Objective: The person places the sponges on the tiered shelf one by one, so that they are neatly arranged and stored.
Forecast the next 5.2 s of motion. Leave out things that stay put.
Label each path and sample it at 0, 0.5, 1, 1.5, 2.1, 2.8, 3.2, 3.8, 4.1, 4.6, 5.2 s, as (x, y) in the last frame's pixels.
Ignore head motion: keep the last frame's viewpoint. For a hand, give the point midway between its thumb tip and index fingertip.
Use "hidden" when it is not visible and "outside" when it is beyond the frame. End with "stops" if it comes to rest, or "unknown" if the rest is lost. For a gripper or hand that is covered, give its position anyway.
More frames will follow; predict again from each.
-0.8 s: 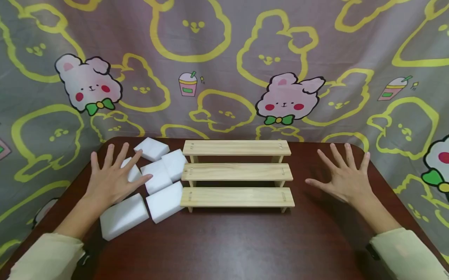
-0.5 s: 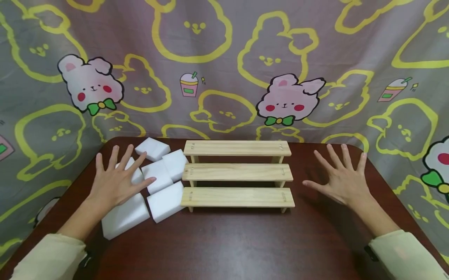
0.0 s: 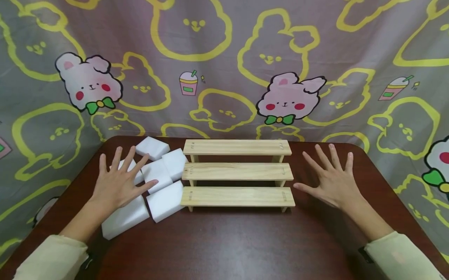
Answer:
white rectangular sponge: (166, 201) (166, 201) (166, 201) (166, 201) (166, 201) (167, 203) (167, 202) (163, 201) (161, 201) (158, 190) (160, 182)
left hand: (150, 169) (155, 173) (157, 180) (163, 193) (166, 198) (168, 201) (169, 201) (165, 199) (162, 199) (158, 189) (159, 181)
right hand: (300, 169) (288, 170) (284, 168) stops

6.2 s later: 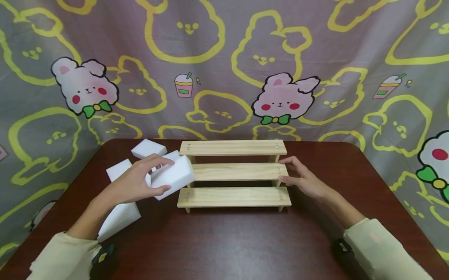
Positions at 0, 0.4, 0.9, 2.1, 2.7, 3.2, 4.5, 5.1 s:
white rectangular sponge: (172, 177) (179, 172) (189, 168) (207, 156) (220, 149) (231, 148) (258, 142) (258, 142)
left hand: (171, 176) (179, 172) (188, 167) (207, 153) (220, 148) (231, 146) (256, 143) (256, 143)

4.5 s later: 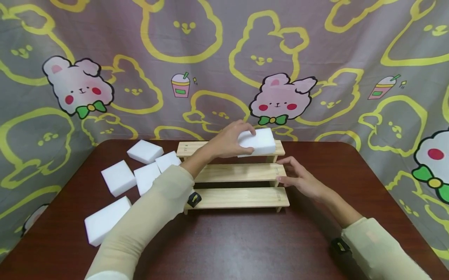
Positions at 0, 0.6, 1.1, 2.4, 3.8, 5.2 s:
left hand: (254, 143) (254, 143) (253, 144) (237, 140) (164, 154) (126, 192)

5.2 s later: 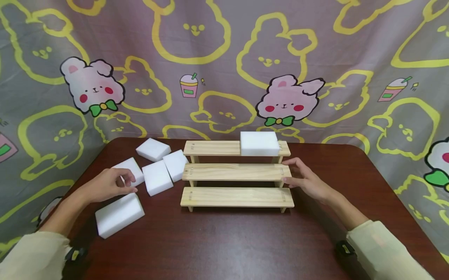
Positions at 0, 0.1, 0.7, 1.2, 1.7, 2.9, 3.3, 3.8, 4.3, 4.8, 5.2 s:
white rectangular sponge: (120, 215) (120, 215) (121, 213) (124, 212) (124, 210) (138, 185) (146, 176) (151, 172) (154, 168) (159, 165) (161, 163)
left hand: (135, 189) (134, 190) (132, 196) (135, 200) (137, 202) (147, 180) (154, 173) (159, 169) (163, 166) (167, 163) (169, 161)

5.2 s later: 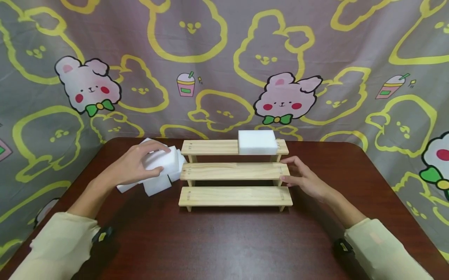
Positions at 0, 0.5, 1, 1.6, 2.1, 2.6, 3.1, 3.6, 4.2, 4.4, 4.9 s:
white rectangular sponge: (158, 163) (163, 160) (169, 157) (180, 154) (184, 152) (190, 149) (200, 146) (210, 144) (216, 142) stops
left hand: (166, 161) (171, 158) (177, 156) (189, 152) (194, 150) (198, 148) (210, 144) (218, 143) (224, 142) stops

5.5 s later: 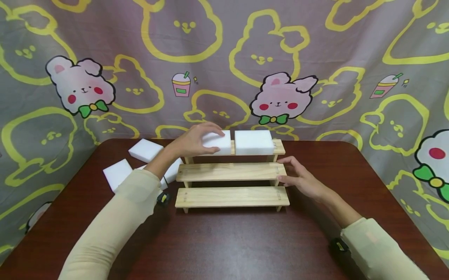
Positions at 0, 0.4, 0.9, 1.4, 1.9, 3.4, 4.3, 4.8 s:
white rectangular sponge: (119, 175) (119, 175) (119, 175) (119, 175) (119, 175) (122, 179) (121, 183) (121, 189)
left hand: (221, 143) (221, 143) (208, 140) (186, 142) (161, 150) (121, 178) (114, 181) (113, 187)

